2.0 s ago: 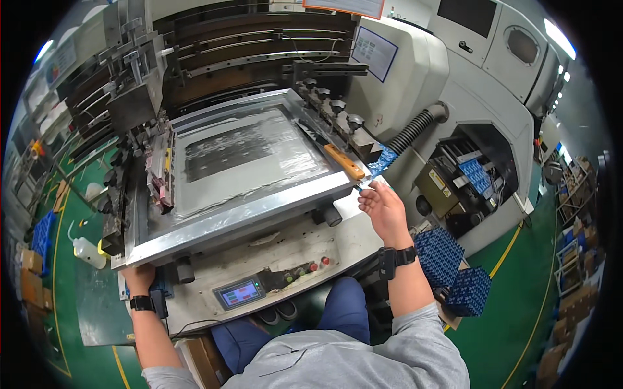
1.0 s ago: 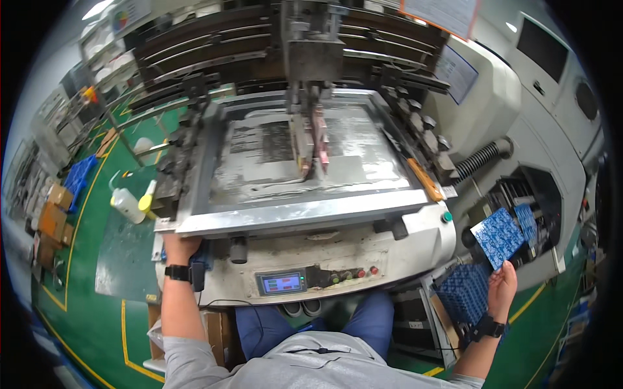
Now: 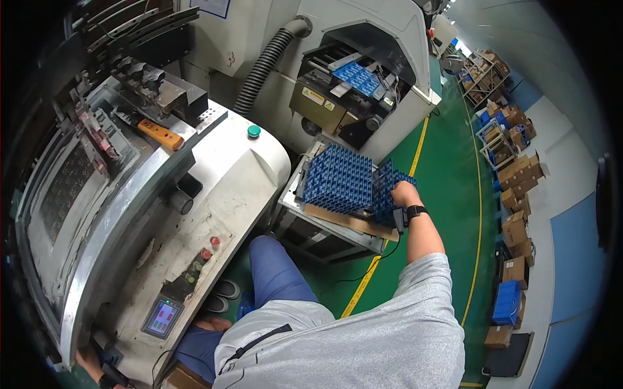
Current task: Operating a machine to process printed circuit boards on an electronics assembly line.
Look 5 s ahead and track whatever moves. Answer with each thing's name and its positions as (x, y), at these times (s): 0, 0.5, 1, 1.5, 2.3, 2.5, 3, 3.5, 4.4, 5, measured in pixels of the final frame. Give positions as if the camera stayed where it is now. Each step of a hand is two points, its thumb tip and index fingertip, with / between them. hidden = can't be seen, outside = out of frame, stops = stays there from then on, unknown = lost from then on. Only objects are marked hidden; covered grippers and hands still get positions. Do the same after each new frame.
left hand: (84, 339)/(77, 336) (82, 339)/(74, 334) (79, 335)/(71, 330) (77, 332)/(70, 328) (73, 326)/(66, 322) (73, 326)/(65, 323) (74, 324)/(63, 322) (72, 323)/(61, 320) (71, 319)/(59, 313) (79, 322)/(67, 319)
right hand: (397, 194)/(397, 193) (398, 203)/(400, 201) (400, 204)/(399, 200) (393, 201)/(394, 203) (396, 204)/(396, 200) (397, 205)/(397, 201) (398, 203)/(398, 201) (393, 204)/(396, 203) (372, 221)/(372, 219) (324, 258)/(323, 254)

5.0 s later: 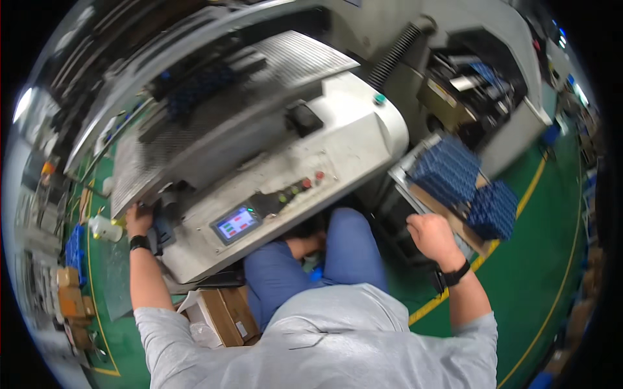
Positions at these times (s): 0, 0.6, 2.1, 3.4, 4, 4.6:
blue printed circuit board: (200, 90) (200, 90) (200, 90) (299, 50) (312, 46) (312, 46)
blue printed circuit board: hidden (145, 228) (145, 228) (84, 221) (197, 107) hidden
left hand: (151, 206)/(141, 200) (156, 201)/(141, 193) (155, 215)/(140, 213) (92, 242)/(98, 240) (166, 106)/(174, 102) (170, 118)/(168, 109)
right hand: (413, 228)/(413, 224) (343, 160)/(339, 154) (255, 68)/(259, 67) (328, 58)/(324, 49) (244, 88)/(244, 71) (244, 90)/(238, 74)

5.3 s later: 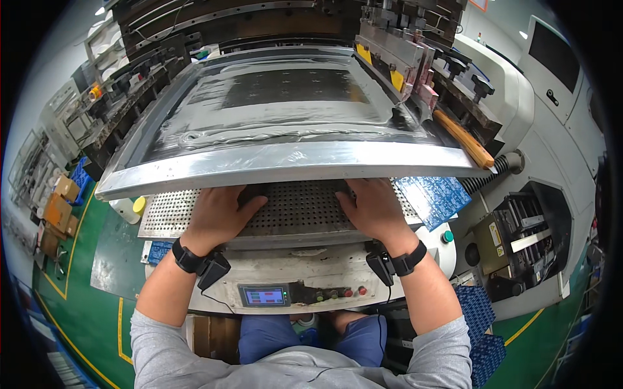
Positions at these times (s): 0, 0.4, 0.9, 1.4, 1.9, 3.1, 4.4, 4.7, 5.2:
blue printed circuit board: (433, 198) (433, 198) (433, 198) (433, 198) (433, 198) (433, 198) (433, 198) (450, 195) (460, 209)
left hand: (261, 200)/(250, 177) (263, 200)/(251, 177) (270, 199)/(257, 171) (274, 203)/(265, 176) (281, 203)/(271, 163) (158, 246)/(152, 238) (165, 229)/(162, 218) stops
right hand: (343, 194)/(346, 175) (344, 193)/(347, 175) (346, 193)/(349, 175) (348, 192)/(351, 170) (350, 187)/(355, 165) (437, 242)/(434, 242) (450, 238)/(441, 235) (446, 226)/(433, 230) (464, 235)/(458, 235)

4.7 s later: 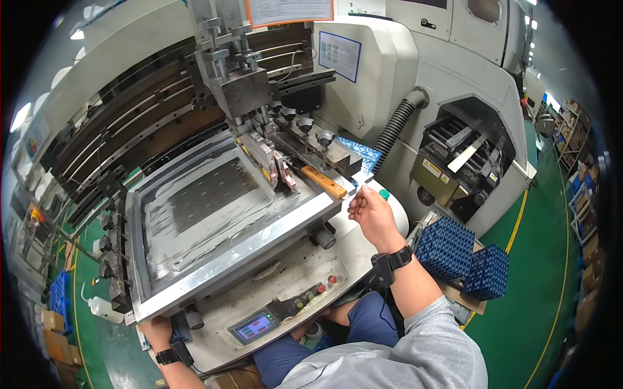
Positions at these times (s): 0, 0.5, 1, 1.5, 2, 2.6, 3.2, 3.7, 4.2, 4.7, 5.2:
blue printed circuit board: (360, 159) (378, 164) (506, 206) (488, 255) (483, 262) (487, 262) hidden hidden hidden hidden hidden
blue printed circuit board: hidden hidden hidden hidden hidden hidden (487, 254) (517, 197) (470, 142) stops
left hand: (160, 311)/(153, 304) (160, 310)/(153, 303) (134, 312)/(125, 305) (143, 310)/(134, 302) (132, 307)/(129, 302) (131, 310)/(127, 301) (135, 308)/(130, 299) (138, 308)/(132, 300) (141, 312)/(133, 303) (143, 310)/(133, 302) (158, 309)/(149, 304)
right hand: (366, 186)/(357, 195) (386, 184)/(381, 187) (519, 222)/(518, 229) (500, 258)/(501, 262) (493, 267)/(492, 268) (496, 264)/(497, 267) (478, 259)/(477, 264) (523, 219)/(524, 220) (482, 158)/(480, 161) (481, 165)/(480, 168) (481, 165)/(479, 164)

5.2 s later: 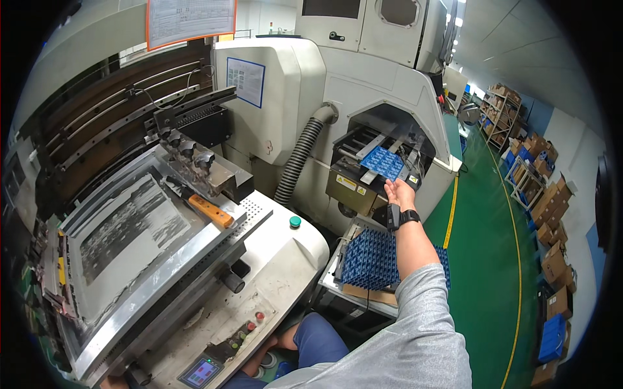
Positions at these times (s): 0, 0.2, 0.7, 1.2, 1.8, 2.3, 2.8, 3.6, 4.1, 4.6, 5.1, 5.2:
blue printed circuit board: hidden hidden hidden hidden hidden hidden hidden outside (84, 381) (141, 281) hidden hidden
left hand: (115, 371)/(107, 366) (125, 368)/(117, 365) (130, 372)/(118, 361) (128, 369)/(118, 361) (127, 369)/(117, 361) (129, 370)/(118, 361) (136, 375)/(126, 371) outside outside (111, 290)/(114, 281) (117, 308)/(109, 295) (131, 312)/(120, 297)
right hand: (397, 179)/(395, 178) (393, 186)/(392, 185) (272, 208)/(271, 202) (180, 238)/(172, 230) (186, 232)/(185, 224) (303, 194)/(307, 200) (302, 206)/(297, 199) (195, 290)/(179, 273) (172, 269)/(164, 243) (174, 266)/(170, 239) (173, 268)/(169, 251) (173, 270)/(169, 252)

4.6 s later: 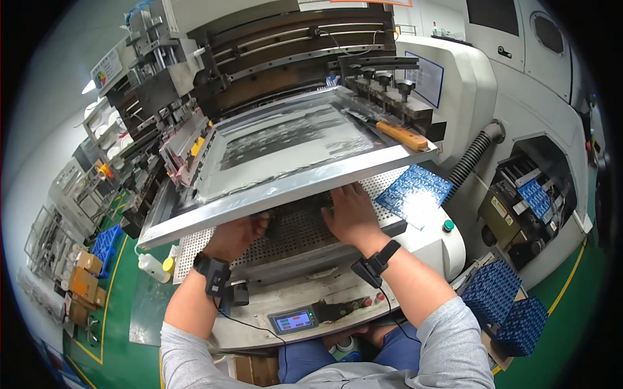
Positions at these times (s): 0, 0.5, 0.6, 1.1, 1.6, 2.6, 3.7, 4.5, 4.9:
blue printed circuit board: (415, 195) (415, 195) (415, 195) (415, 195) (415, 195) (415, 195) (415, 195) (442, 183) (542, 235)
left hand: (250, 204)/(257, 198) (245, 224)/(243, 210) (257, 234)/(252, 218) (266, 243)/(255, 218) (273, 239)/(258, 216) (177, 296)/(172, 294) (191, 280)/(186, 273) (186, 277)/(180, 269) (183, 277)/(174, 268)
right hand: (328, 210)/(336, 184) (326, 211)/(330, 195) (325, 213)/(329, 195) (325, 215)/(328, 195) (326, 213)/(328, 194) (406, 309)/(411, 298) (449, 214)/(462, 208) (458, 202)/(453, 210) (556, 258)/(551, 268)

